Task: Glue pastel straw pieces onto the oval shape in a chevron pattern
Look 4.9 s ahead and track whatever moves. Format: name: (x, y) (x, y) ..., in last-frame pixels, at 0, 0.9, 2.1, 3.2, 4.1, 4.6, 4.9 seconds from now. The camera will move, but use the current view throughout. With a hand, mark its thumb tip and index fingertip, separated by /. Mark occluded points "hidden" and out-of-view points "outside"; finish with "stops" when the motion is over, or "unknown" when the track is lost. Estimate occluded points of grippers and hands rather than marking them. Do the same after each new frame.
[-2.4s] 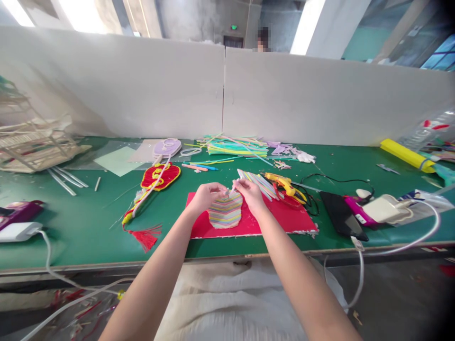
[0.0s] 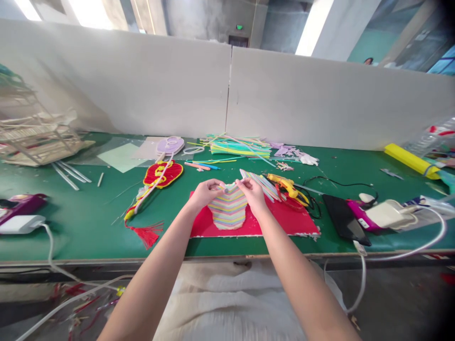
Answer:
yellow hot glue gun: (286, 186) (286, 186) (286, 186) (289, 177) (251, 189) (248, 193) (246, 192)
left hand: (229, 192)/(225, 187) (229, 189)/(225, 186) (227, 192)/(224, 191) (221, 192)/(221, 194) (213, 188)/(214, 190) (214, 200)/(217, 197) (214, 200)/(216, 197)
right hand: (237, 181)/(241, 184) (237, 181)/(242, 182) (234, 187)/(240, 187) (294, 181)/(296, 186) (253, 203)/(259, 192) (251, 208)/(255, 195) (250, 206)/(254, 195)

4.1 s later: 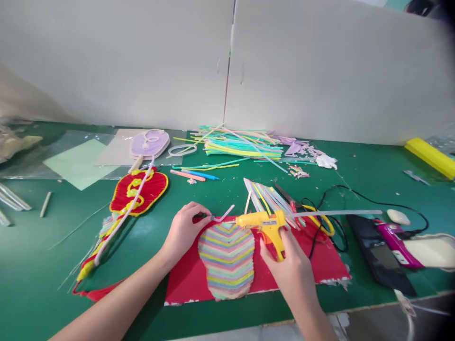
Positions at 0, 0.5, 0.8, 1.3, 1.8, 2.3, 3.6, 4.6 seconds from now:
yellow hot glue gun: (266, 224) (260, 226) (258, 226) (256, 225) (255, 225) (257, 225) (256, 226) (259, 228)
left hand: (211, 215)/(212, 217) (213, 231)/(216, 225) (212, 231)/(215, 226) (214, 229)/(216, 225) (214, 229)/(216, 226) (211, 218)/(215, 222) (213, 229)/(216, 224) (213, 230)/(216, 225)
right hand: (267, 241)/(275, 224) (263, 245)/(269, 228) (262, 243)/(268, 229) (260, 242)/(266, 232) (260, 241)/(266, 230) (262, 242)/(267, 230) (260, 246)/(266, 232) (263, 249)/(269, 235)

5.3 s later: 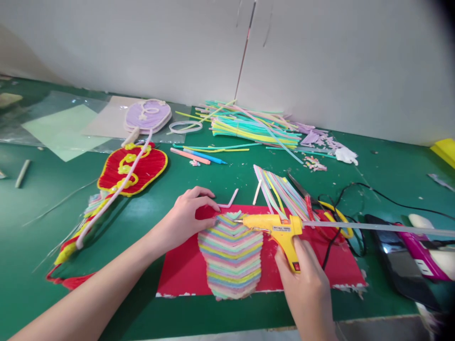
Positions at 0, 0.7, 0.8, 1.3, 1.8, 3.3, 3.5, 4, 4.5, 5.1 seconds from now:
yellow hot glue gun: (278, 226) (286, 224) (286, 224) (289, 220) (325, 196) stops
bent pale pink pipe cleaner piece: (230, 205) (230, 205) (230, 205) (230, 205) (230, 203) (237, 214) (238, 217) (238, 219) stops
left hand: (215, 219)/(218, 214) (216, 219)/(219, 214) (216, 219)/(219, 214) (216, 219)/(219, 214) (216, 203)/(217, 203) (223, 205)/(226, 202) (228, 239)/(230, 205) (238, 257)/(241, 224) (236, 257)/(239, 224) (223, 209)/(229, 209)
right hand: (280, 251)/(289, 237) (285, 247)/(295, 234) (286, 246)/(295, 233) (289, 243)/(298, 227) (313, 209)/(325, 208) (251, 200)/(251, 203) (249, 204)/(250, 207) (247, 205)/(247, 208) stops

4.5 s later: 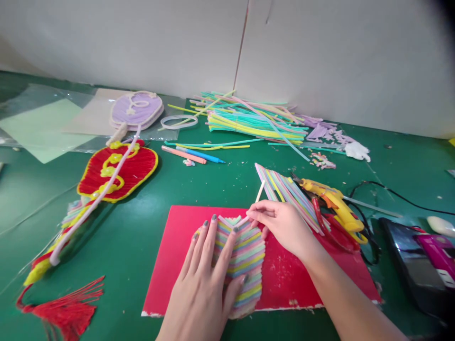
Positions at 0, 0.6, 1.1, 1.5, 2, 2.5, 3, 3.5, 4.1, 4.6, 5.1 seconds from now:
left hand: (235, 271)/(238, 234) (219, 217)/(227, 216) (214, 216)/(219, 221) (214, 216)/(219, 221) (214, 216)/(219, 221) (211, 215)/(217, 219) (212, 214)/(217, 219) (211, 215)/(218, 220) (212, 228)/(221, 212) (234, 269)/(234, 230) (233, 270)/(235, 230)
right hand: (247, 211)/(246, 216) (247, 212)/(247, 215) (246, 210)/(248, 217) (247, 211)/(245, 215) (251, 232)/(238, 211) (240, 265)/(232, 228) (235, 267)/(232, 225) (235, 269)/(230, 228) (236, 269)/(235, 226) (238, 263)/(239, 222) (264, 224)/(249, 208)

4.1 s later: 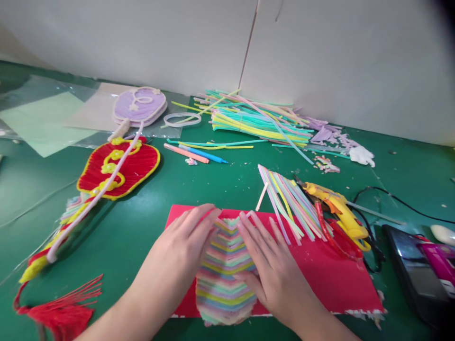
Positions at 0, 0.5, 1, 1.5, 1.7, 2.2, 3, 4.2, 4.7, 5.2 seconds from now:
left hand: (214, 230)/(223, 214) (235, 272)/(236, 232) (234, 273)/(237, 232) (233, 271)/(238, 233) (233, 272)/(238, 233) (231, 277)/(236, 235) (232, 277)/(238, 235) (233, 274)/(237, 231) (228, 273)/(230, 229) (229, 269)/(234, 227)
right hand: (237, 272)/(238, 229) (239, 267)/(242, 224) (267, 228)/(252, 211) (248, 222)/(241, 221) (247, 222)/(241, 223) (256, 228)/(242, 216) (255, 243)/(239, 226) (248, 247)/(236, 228) (248, 247)/(234, 227) (248, 249)/(234, 224)

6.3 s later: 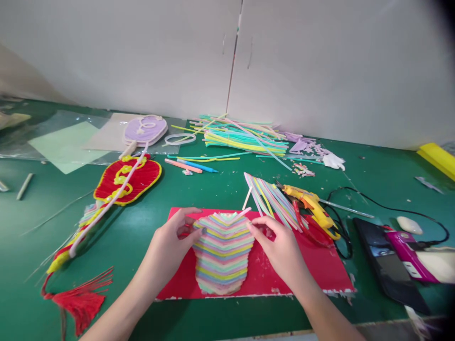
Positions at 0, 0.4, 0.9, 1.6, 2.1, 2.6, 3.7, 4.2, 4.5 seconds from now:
short straight pale pipe cleaner piece: (247, 199) (247, 199) (245, 186) hidden hidden hidden hidden hidden hidden
yellow pipe cleaner: (215, 160) (215, 160) (215, 160) (215, 160) (201, 162) (204, 139) (231, 229) (223, 232) (224, 230)
left hand: (201, 228)/(201, 216) (193, 222)/(196, 213) (193, 227)/(199, 218) (196, 226)/(200, 222) (195, 226)/(201, 222) (191, 221)/(197, 217) (220, 233)/(223, 220) (212, 229)/(214, 233) (223, 230)/(225, 232)
right hand: (252, 226)/(250, 229) (259, 200)/(251, 199) (251, 188)/(249, 189) (254, 184)/(252, 188) (213, 164)/(212, 162) (226, 155)/(228, 158) (244, 226)/(235, 229) (236, 235)/(232, 236) (233, 232)/(231, 234)

